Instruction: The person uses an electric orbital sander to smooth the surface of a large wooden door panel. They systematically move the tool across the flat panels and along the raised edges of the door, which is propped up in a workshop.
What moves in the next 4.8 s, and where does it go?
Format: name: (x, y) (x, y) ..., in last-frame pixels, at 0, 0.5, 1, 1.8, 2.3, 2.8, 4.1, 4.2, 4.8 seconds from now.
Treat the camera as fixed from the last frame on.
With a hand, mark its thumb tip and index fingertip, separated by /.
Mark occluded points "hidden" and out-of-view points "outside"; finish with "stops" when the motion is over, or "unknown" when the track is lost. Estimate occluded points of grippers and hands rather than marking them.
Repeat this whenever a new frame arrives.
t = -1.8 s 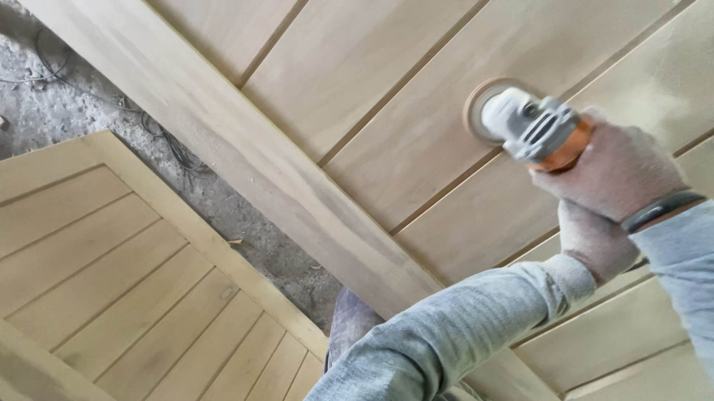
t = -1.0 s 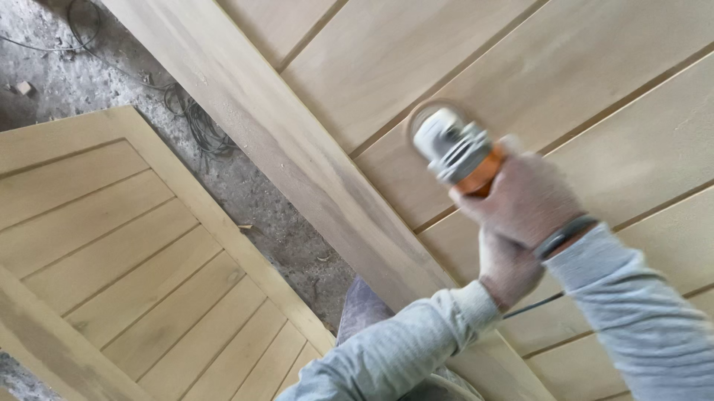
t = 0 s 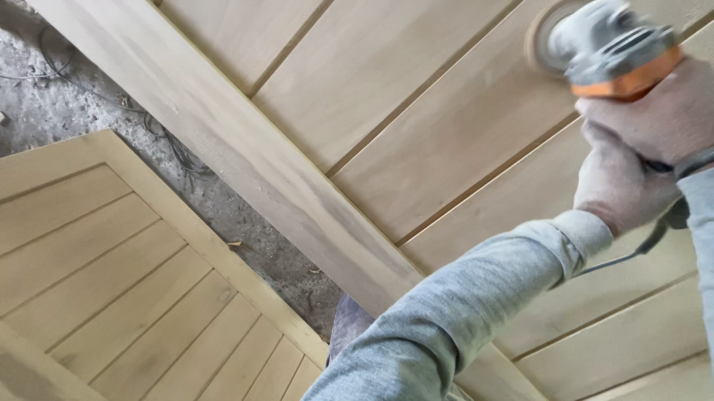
orange and grey corded disc sander: (627, 76) (443, 198) (518, 147) outside (551, 65) (433, 178) outside outside (503, 50)
left hand: (696, 172)/(617, 147) (522, 248)/(524, 223) (630, 215)/(613, 193) outside/(637, 65) (628, 145)/(584, 124) (505, 225)/(507, 209) outside outside (589, 105)/(558, 76)
right hand: (583, 105)/(615, 82) (435, 225)/(469, 193) (509, 178)/(551, 144) (599, 15)/outside (526, 100)/(546, 84) (442, 200)/(470, 175) outside outside (494, 76)/(522, 58)

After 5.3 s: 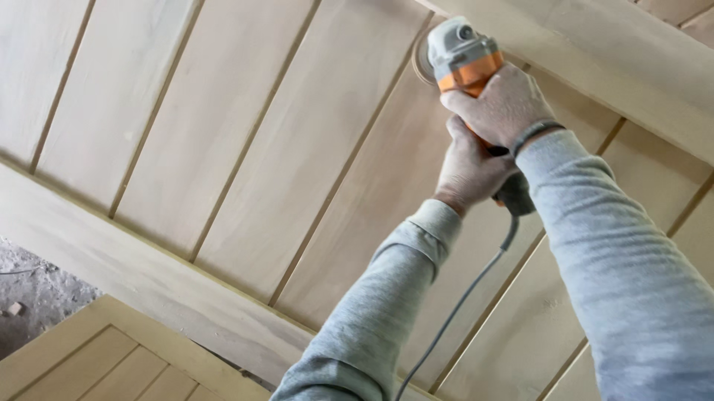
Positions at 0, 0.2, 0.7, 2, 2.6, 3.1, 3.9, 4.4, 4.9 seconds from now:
orange and grey corded disc sander: (470, 70) (457, 60) (498, 101) (458, 260) (498, 89) (439, 225) (481, 76) (477, 128) (442, 278)
left hand: (532, 150)/(472, 117) (528, 138)/(470, 107) (565, 189)/(498, 150) (547, 317)/(538, 302) (567, 177)/(504, 144) (524, 288)/(487, 259) (562, 149)/(500, 131) (563, 204)/(490, 174) (533, 330)/(515, 307)
right hand: (449, 98)/(479, 92) (441, 91)/(466, 78) (474, 132)/(498, 123) (453, 285)/(478, 270) (480, 122)/(509, 102) (431, 254)/(455, 239) (473, 110)/(500, 80) (462, 160)/(483, 142) (438, 303)/(463, 273)

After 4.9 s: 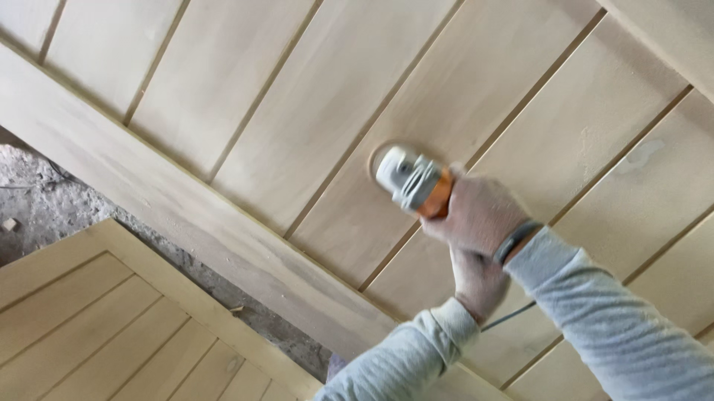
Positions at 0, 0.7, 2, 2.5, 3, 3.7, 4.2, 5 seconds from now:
orange and grey corded disc sander: (431, 192) outside (458, 212) (409, 218) (513, 105) outside outside outside
left hand: (514, 237)/(499, 220) (537, 38)/(478, 10) (535, 269)/(510, 245) (509, 255)/(482, 230) (573, 198)/(513, 154) outside outside outside
right hand: (425, 215)/(452, 188) outside (441, 231)/(472, 217) (411, 241)/(433, 211) (487, 138)/(520, 124) outside/(608, 399) outside outside/(564, 396)

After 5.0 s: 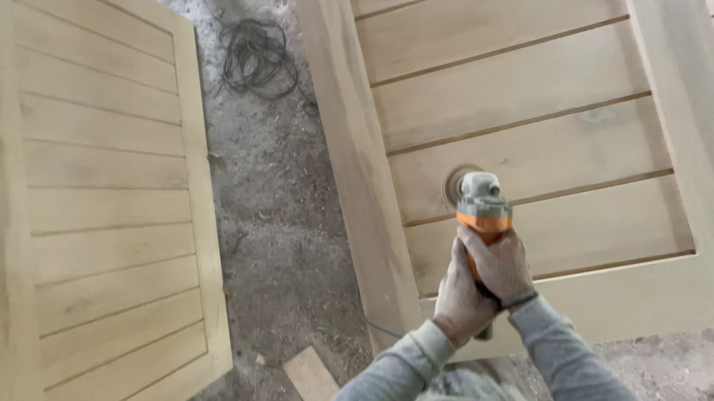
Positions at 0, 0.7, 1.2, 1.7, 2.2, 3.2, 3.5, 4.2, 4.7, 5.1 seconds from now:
orange and grey corded disc sander: (484, 222) (433, 59) (438, 34) (544, 6) (470, 35) (430, 96) (439, 121) (525, 88) (595, 62) (612, 35)
left hand: (511, 290)/(461, 229) (485, 96)/(429, 81) (498, 63)/(443, 53) (591, 53)/(523, 38) (514, 76)/(454, 60) (478, 128)/(429, 118) (498, 149)/(451, 138) (597, 119)/(540, 108) (671, 89)/(613, 80) (660, 79)/(597, 61)
right hand: (464, 232)/(474, 230) (418, 76)/(443, 69) (427, 50)/(451, 44) (522, 22)/(544, 24) (452, 52)/(471, 51) (413, 111)/(440, 100) (426, 134)/(453, 122) (510, 100)/(541, 87) (574, 76)/(611, 65) (588, 44)/(615, 54)

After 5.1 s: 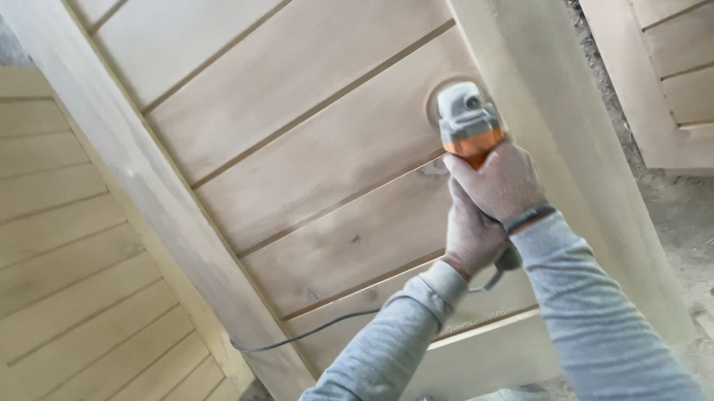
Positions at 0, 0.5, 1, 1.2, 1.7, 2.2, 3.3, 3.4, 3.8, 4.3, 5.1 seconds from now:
orange and grey corded disc sander: (473, 139) (454, 88) (472, 144) (449, 147) (397, 178) (294, 224) (450, 132) (461, 121) (502, 81) (372, 155) (265, 207)
left hand: (519, 205)/(464, 164) (504, 158)/(453, 121) (517, 213)/(460, 171) (496, 213)/(439, 176) (449, 239)/(393, 204) (358, 261)/(310, 240) (524, 185)/(453, 155) (524, 180)/(461, 158) (536, 169)/(471, 116) (425, 217)/(368, 180) (336, 242)/(290, 221)
right hand: (448, 157)/(480, 155) (431, 109)/(466, 102) (449, 163)/(473, 155) (427, 166)/(454, 154) (380, 199)/(410, 183) (285, 249)/(312, 221) (434, 158)/(463, 137) (440, 147)/(468, 131) (472, 106)/(492, 99) (355, 177)/(377, 163) (258, 233)/(289, 206)

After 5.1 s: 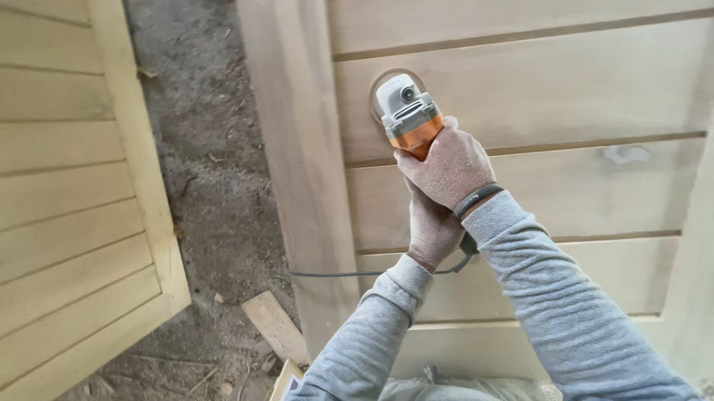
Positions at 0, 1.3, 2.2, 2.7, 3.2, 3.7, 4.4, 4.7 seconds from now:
orange and grey corded disc sander: (416, 130) (659, 80) (444, 101) (410, 121) (583, 113) (711, 86) (656, 136) (571, 156)
left hand: (477, 197)/(427, 156) (673, 177)/(612, 112) (489, 186)/(433, 137) (471, 191)/(427, 149) (643, 198)/(584, 152) outside/(662, 122) (670, 228)/(610, 162) (602, 236)/(548, 190)
right hand: (400, 153)/(439, 140) (619, 98)/(632, 106) (419, 125)/(456, 114) (400, 144)/(437, 130) (559, 136)/(599, 127) (660, 107)/(688, 108) (618, 148)/(631, 144) (544, 170)/(558, 170)

